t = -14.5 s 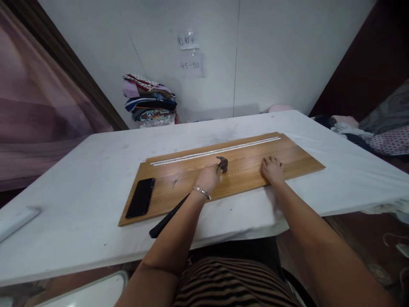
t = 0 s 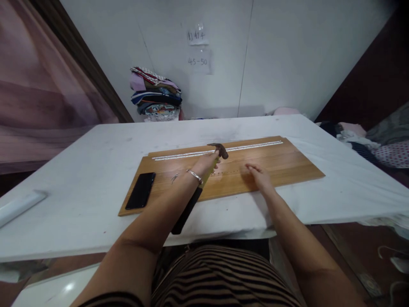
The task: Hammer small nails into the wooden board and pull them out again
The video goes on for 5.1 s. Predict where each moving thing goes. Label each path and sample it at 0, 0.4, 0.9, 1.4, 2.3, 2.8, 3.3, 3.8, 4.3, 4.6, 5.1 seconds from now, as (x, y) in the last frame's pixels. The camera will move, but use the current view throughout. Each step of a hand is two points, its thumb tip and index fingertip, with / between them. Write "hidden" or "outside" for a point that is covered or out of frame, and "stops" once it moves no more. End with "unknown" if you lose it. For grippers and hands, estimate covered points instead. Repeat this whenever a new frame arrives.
claw hammer with black grip: (199, 190) (238, 181) (256, 197) (252, 195) (255, 198) (255, 196) (255, 195) (256, 198) stops
left hand: (220, 149)/(221, 158) (235, 147)/(238, 149) (208, 190)/(212, 188) (208, 190)/(212, 187) (218, 190)/(216, 195) (196, 174)/(200, 175) (202, 165)/(205, 166) stops
right hand: (247, 168)/(245, 166) (226, 158)/(229, 157) (235, 179)/(235, 173) (232, 180)/(230, 173) stops

